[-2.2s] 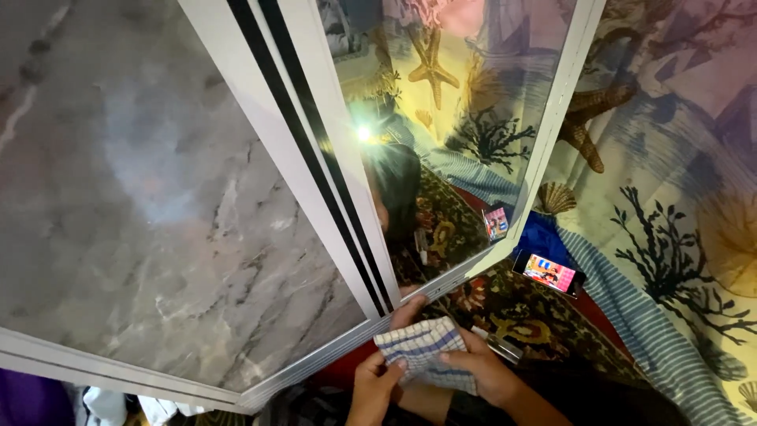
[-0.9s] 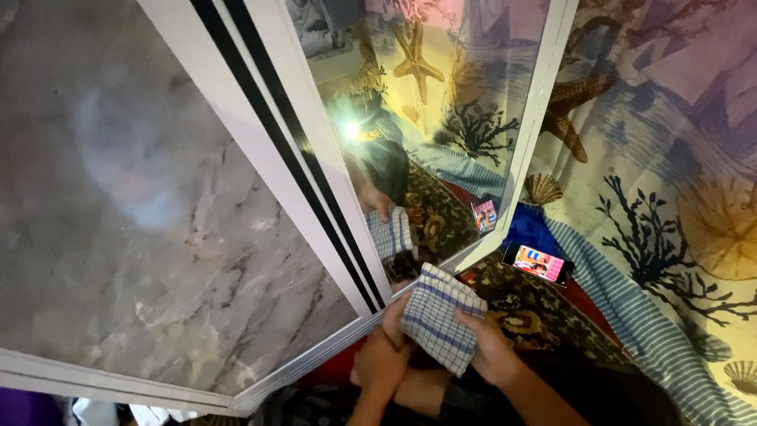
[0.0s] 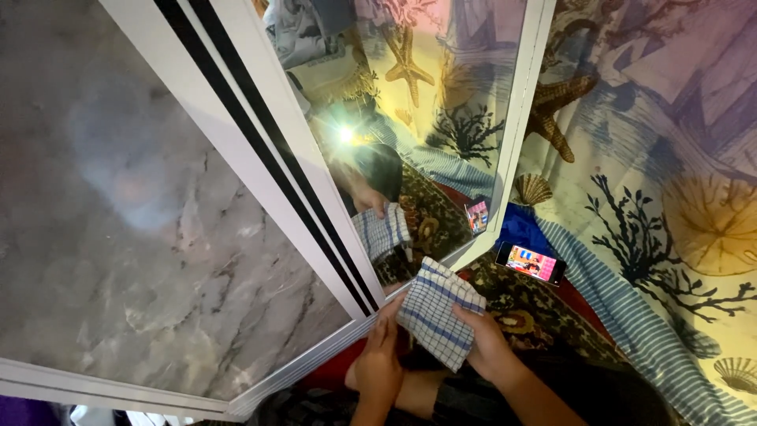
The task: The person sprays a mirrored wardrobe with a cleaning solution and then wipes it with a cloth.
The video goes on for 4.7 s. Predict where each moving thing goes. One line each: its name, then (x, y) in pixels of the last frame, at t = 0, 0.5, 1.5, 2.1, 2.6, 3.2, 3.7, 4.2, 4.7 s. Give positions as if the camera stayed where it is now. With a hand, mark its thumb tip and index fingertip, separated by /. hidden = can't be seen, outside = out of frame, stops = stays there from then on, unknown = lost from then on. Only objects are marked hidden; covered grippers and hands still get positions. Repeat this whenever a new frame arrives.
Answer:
blue and white checkered cloth: (441, 311) (441, 309) (444, 303) (450, 295) (453, 294) (450, 294) (455, 297) (505, 285) outside
left hand: (390, 348)/(389, 317) (392, 357)/(385, 321) (449, 392)/(423, 348) (503, 409)/(489, 373) (501, 397)/(508, 381) (503, 396)/(505, 382) (500, 401)/(507, 386) (488, 424)/(501, 405) (319, 360)/(312, 333)
right hand: (455, 303)/(439, 296) (457, 302)/(440, 294) (458, 299)/(443, 291) (470, 293)/(454, 286) (469, 290)/(458, 281) (468, 292)/(454, 284) (477, 299)/(466, 288) (519, 278)/(503, 269) outside

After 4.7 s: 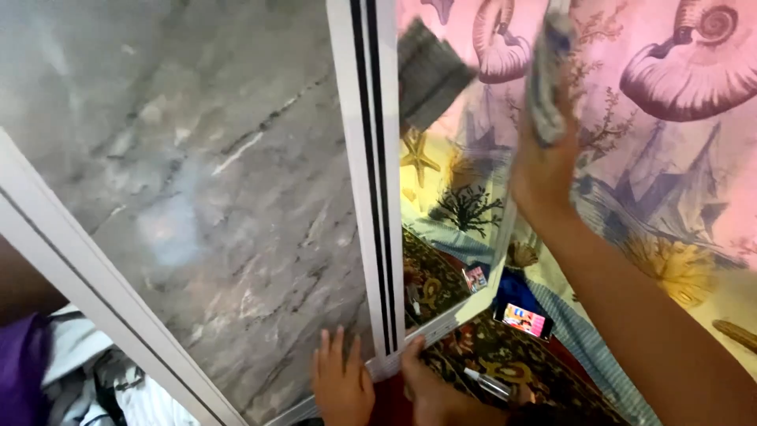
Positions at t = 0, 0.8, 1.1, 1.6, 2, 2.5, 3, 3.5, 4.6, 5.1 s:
blue and white checkered cloth: (549, 77) (454, 214) (495, 99) (387, 211) (483, 147) (469, 126) (416, 230) (412, 146) (518, 104) (521, 127)
left hand: (359, 365)/(356, 339) (375, 396)/(374, 368) (370, 400)/(369, 364) (343, 333)/(331, 298) (367, 375)/(345, 344) (364, 357)/(349, 326) stops
right hand: (523, 110)/(553, 70) (459, 233)/(452, 213) (496, 131)/(487, 89) (392, 241)/(374, 222) (487, 178)/(474, 153) (455, 165)/(459, 116) (420, 257)/(406, 247) (408, 176)/(396, 165) (504, 145)/(517, 95) (511, 170)/(527, 120)

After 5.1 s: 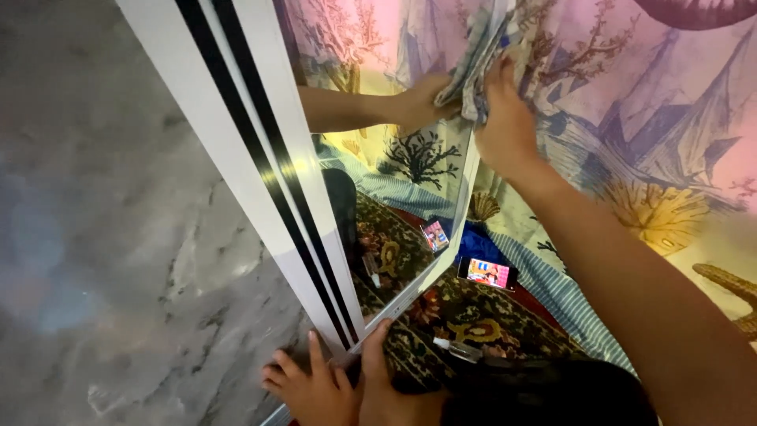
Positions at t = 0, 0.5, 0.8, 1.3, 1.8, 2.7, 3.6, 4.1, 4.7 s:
blue and white checkered cloth: (492, 62) (472, 226) (451, 324) (440, 324) (440, 326) (442, 327) (438, 328) stops
left hand: (331, 368)/(310, 335) (329, 365)/(309, 336) (329, 368)/(308, 340) (329, 369)/(306, 342) (332, 369)/(308, 340) (343, 372)/(326, 345) (340, 365)/(329, 352) (367, 318)/(364, 295) (355, 324)/(355, 309)
right hand: (482, 121)/(499, 51) (478, 241)/(471, 224) (460, 327)/(459, 325) (451, 324)/(442, 315) (451, 326)/(440, 319) (452, 328)/(441, 318) (449, 331)/(438, 316) (447, 330)/(438, 314) (446, 332)/(436, 321)

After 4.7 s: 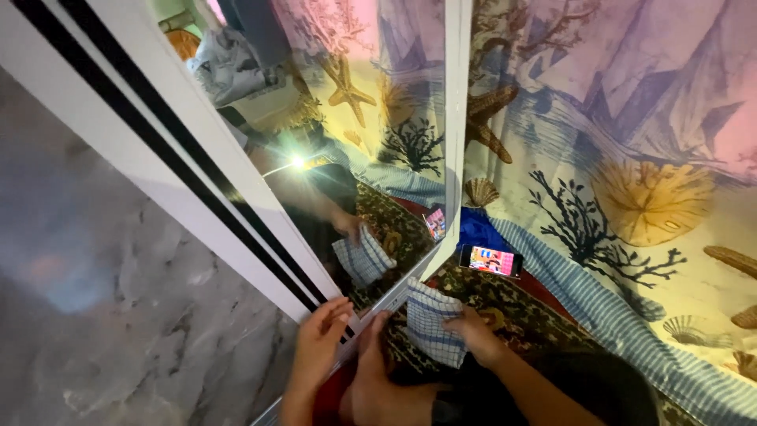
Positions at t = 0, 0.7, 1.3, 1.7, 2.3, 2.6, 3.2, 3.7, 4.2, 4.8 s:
blue and white checkered cloth: (435, 322) (437, 318) (498, 21) (458, 32) (465, 177) (463, 128) (362, 9) (356, 63) outside outside
left hand: (344, 316)/(346, 301) (336, 304)/(338, 285) (321, 287)/(301, 266) (325, 287)/(306, 267) (323, 284)/(301, 265) (322, 285)/(301, 262) (323, 292)/(307, 269) (304, 280)/(277, 250) (269, 216)/(236, 180) (276, 218)/(239, 186)
right hand: (443, 324)/(435, 312) (448, 318)/(443, 310) (491, 34)/outside (448, 40)/(457, 11) (466, 203)/(467, 189) (460, 162)/(461, 150) (388, 46)/(362, 8) (370, 108)/(340, 69) (432, 28)/(431, 3) (394, 24)/outside

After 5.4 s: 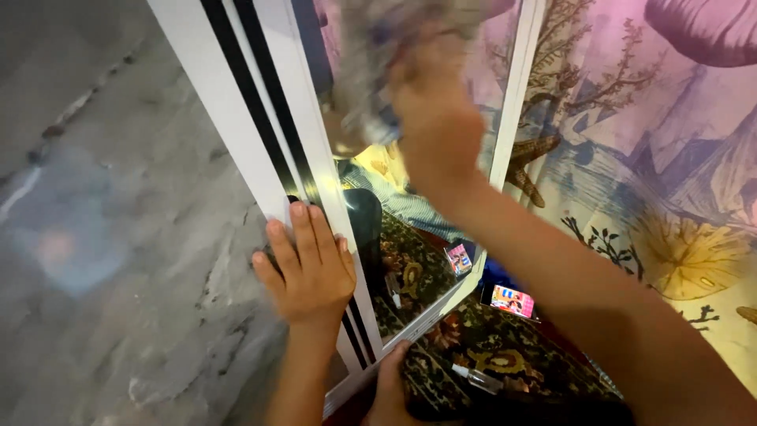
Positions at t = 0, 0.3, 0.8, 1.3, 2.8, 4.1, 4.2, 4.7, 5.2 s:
blue and white checkered cloth: (402, 53) (282, 150) (344, 106) (326, 156) (474, 75) (508, 64) (509, 62) (507, 67) (496, 76)
left hand: (335, 237)/(307, 204) (336, 236)/(310, 231) (332, 239)/(309, 206) (328, 240)/(305, 226) (342, 238)/(310, 202) (338, 239)/(307, 201) (337, 238)/(307, 201) (337, 239)/(309, 204) (330, 245)/(304, 209)
right hand: (402, 90)/(395, 64) (301, 194)/(264, 166) (356, 150)/(327, 122) (331, 201)/(310, 174) (503, 85)/(497, 45) (514, 98)/(524, 40) (518, 94)/(525, 39) (516, 74)/(520, 35) (512, 75)/(513, 40)

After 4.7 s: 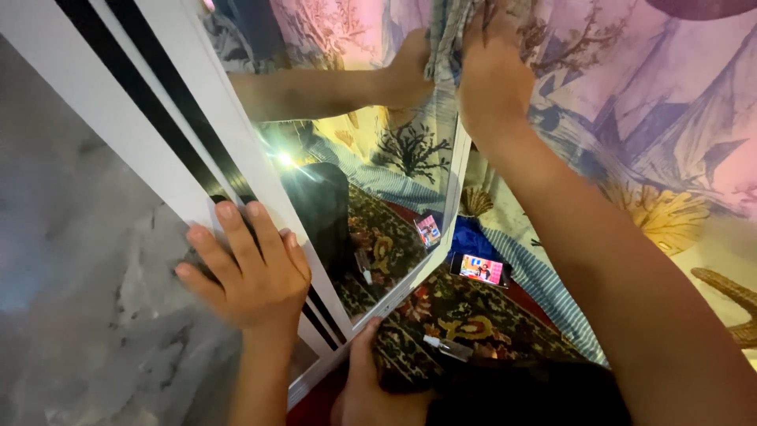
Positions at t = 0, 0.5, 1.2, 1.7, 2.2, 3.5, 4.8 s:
blue and white checkered cloth: (464, 33) (452, 44) (455, 53) (460, 51) (465, 16) (467, 51) (449, 103)
left hand: (282, 234)/(247, 199) (276, 241)/(242, 204) (280, 240)/(250, 205) (292, 242)/(257, 211) (287, 245)/(239, 211) (281, 241)/(235, 215) (297, 262)/(264, 229)
right hand: (474, 40)/outside (469, 42)/(468, 1) (466, 70)/(465, 26) (478, 76)/(479, 24) (473, 45)/(474, 4) (469, 106)/(470, 50) (447, 155)/(443, 111)

